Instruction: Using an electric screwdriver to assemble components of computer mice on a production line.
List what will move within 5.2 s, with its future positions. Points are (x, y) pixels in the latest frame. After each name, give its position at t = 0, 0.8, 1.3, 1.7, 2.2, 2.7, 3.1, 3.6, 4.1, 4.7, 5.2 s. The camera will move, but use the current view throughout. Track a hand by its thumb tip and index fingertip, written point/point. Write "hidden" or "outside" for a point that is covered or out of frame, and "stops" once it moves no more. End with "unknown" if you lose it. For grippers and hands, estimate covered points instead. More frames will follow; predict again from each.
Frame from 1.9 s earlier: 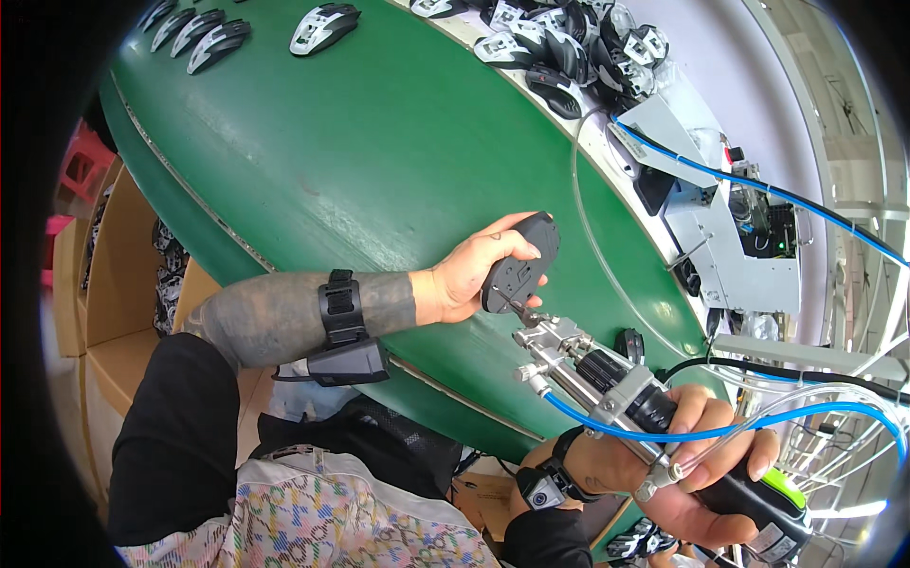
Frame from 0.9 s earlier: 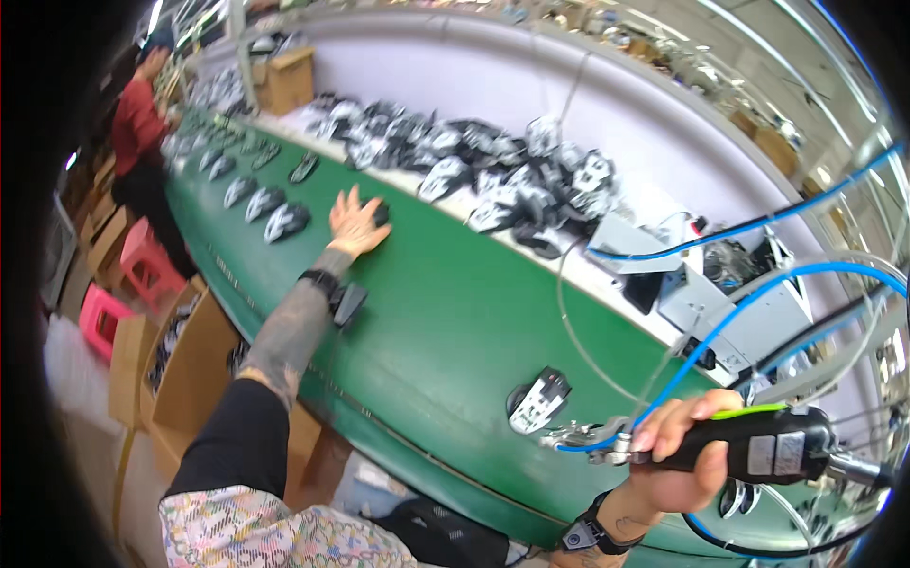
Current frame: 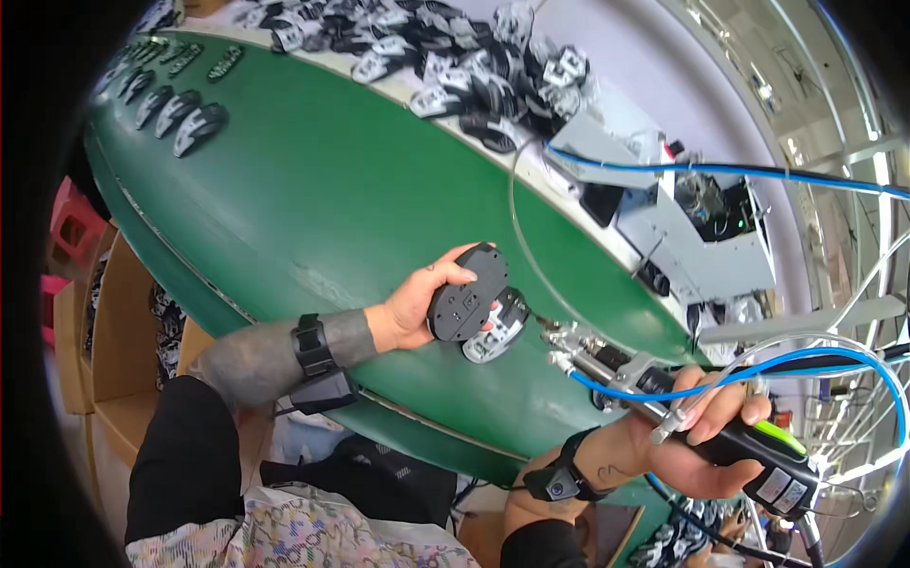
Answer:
black electric screwdriver: (680, 408) (656, 403) (658, 405) (658, 399) (657, 397) (616, 413) (606, 398) (609, 424) (607, 408) (673, 437) (684, 419)
black and silver computer mouse: (468, 293) (470, 327) (459, 301) (461, 307) (458, 296) (438, 262) (444, 269) (447, 283) (458, 293) (502, 339) (502, 339)
black and silver computer mouse: (199, 128) (199, 128) (199, 128) (199, 128) (199, 128) (199, 128) (199, 128) (199, 128) (199, 128) (199, 128) (225, 87)
left hand: (471, 272)/(491, 248) (481, 323)/(512, 297) (468, 288)/(493, 262) (467, 298)/(501, 268) (469, 283)/(495, 255) (451, 242)/(476, 220) (454, 248)/(479, 227) (463, 263)/(481, 246) (483, 285)/(490, 257) (314, 183)/(310, 138) (254, 98)/(240, 78)
right hand: (756, 475)/(753, 408) (744, 499)/(748, 427) (741, 500)/(746, 432) (740, 495)/(741, 428) (742, 503)/(753, 420) (708, 523)/(711, 442) (700, 508)/(698, 420) (699, 536)/(704, 455) (704, 515)/(700, 425) (711, 462)/(688, 391) (712, 446)/(693, 374)

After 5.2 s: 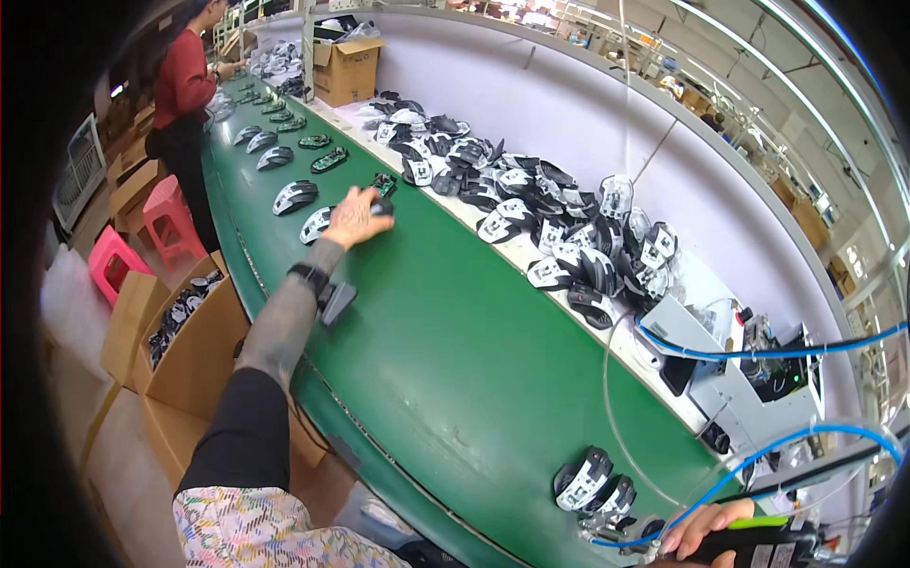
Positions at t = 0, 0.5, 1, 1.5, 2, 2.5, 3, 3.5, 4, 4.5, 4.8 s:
black electric screwdriver: (718, 547) (701, 499) (708, 521) (713, 542) (710, 540) (711, 541) (714, 549) (715, 541) (718, 538) (680, 546) (673, 540)
black and silver computer mouse: (373, 210) (428, 270) (517, 363) (565, 434) (570, 478) (570, 486) (569, 463) (570, 468) (572, 462) (560, 440) (558, 442)
left hand: (391, 223)/(378, 198) (402, 203)/(394, 187) (550, 336)/(566, 325) (575, 415)/(590, 395) (579, 482)/(607, 448) (579, 488)/(613, 456) (581, 454)/(598, 426) (583, 456)/(606, 436) (583, 445)/(602, 427) (572, 416)/(589, 399) (570, 420)/(590, 401)
right hand: (735, 563)/(729, 516) (737, 544)/(727, 500) (750, 532)/(742, 503) outside/(774, 539) outside/(772, 552) outside/(769, 554) outside/(778, 558) outside/(775, 544) outside/(777, 538) outside/(754, 550) outside/(741, 545)

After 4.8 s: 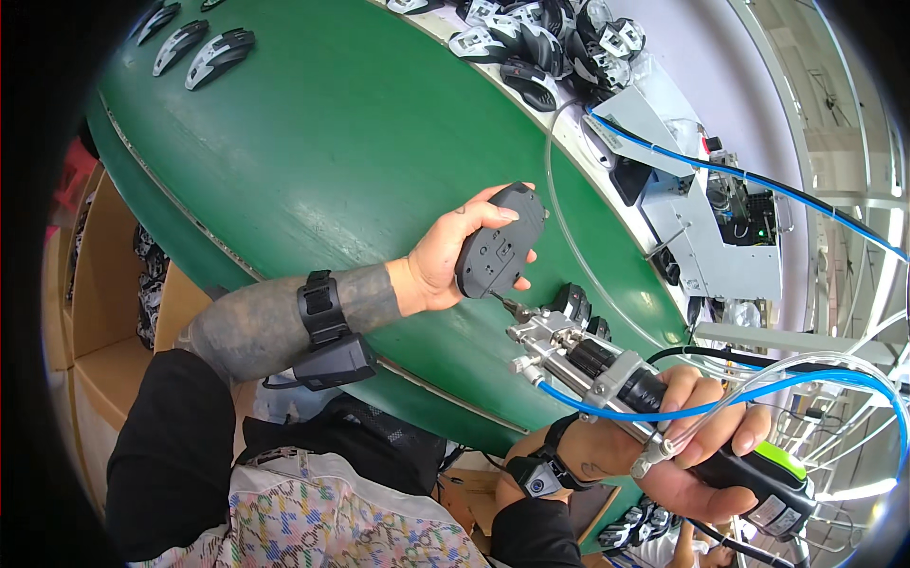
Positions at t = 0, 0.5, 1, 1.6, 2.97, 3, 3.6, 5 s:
black electric screwdriver: (665, 405) (679, 436) (660, 417) (706, 420) (739, 397) (740, 396) (734, 388) (728, 381)
black and silver computer mouse: (500, 241) (500, 247) (502, 261) (480, 217) hidden hidden hidden hidden
left hand: (512, 213)/(535, 193) (513, 218)/(524, 204) (517, 234)/(535, 217) (483, 240)/(504, 207) (486, 259)/(501, 238) (488, 256)/(504, 230) (493, 272)/(506, 235) (469, 233)/(485, 202)
right hand: (745, 513)/(754, 434) (741, 538)/(765, 474) (733, 529)/(746, 456) (762, 494)/(805, 398) (719, 387)/(754, 342) (713, 389)/(755, 346) (711, 392)/(742, 341) (701, 387)/(736, 335)

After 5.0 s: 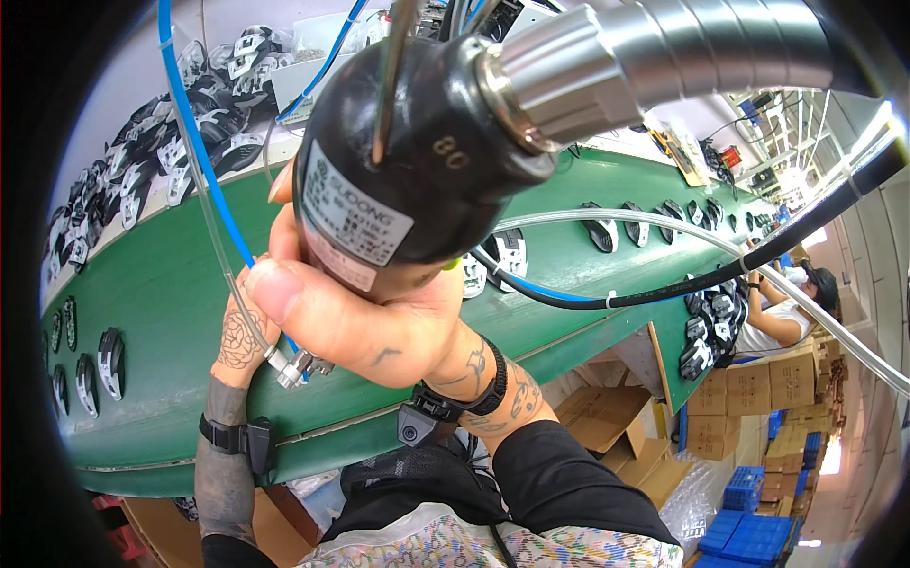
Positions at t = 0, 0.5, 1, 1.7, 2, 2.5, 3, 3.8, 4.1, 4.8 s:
black electric screwdriver: (373, 210) (372, 211) (364, 213) (355, 214) (359, 212) (366, 208) (375, 204) (347, 213) (342, 210) (327, 201)
left hand: (285, 293)/(275, 262) (291, 295)/(279, 262) (297, 298)/(283, 266) (297, 303)/(286, 270) (299, 306)/(288, 272) (305, 307)/(295, 272) (317, 349)/(315, 321) (313, 336)/(307, 311) (315, 339)/(313, 309) (290, 305)/(287, 275)

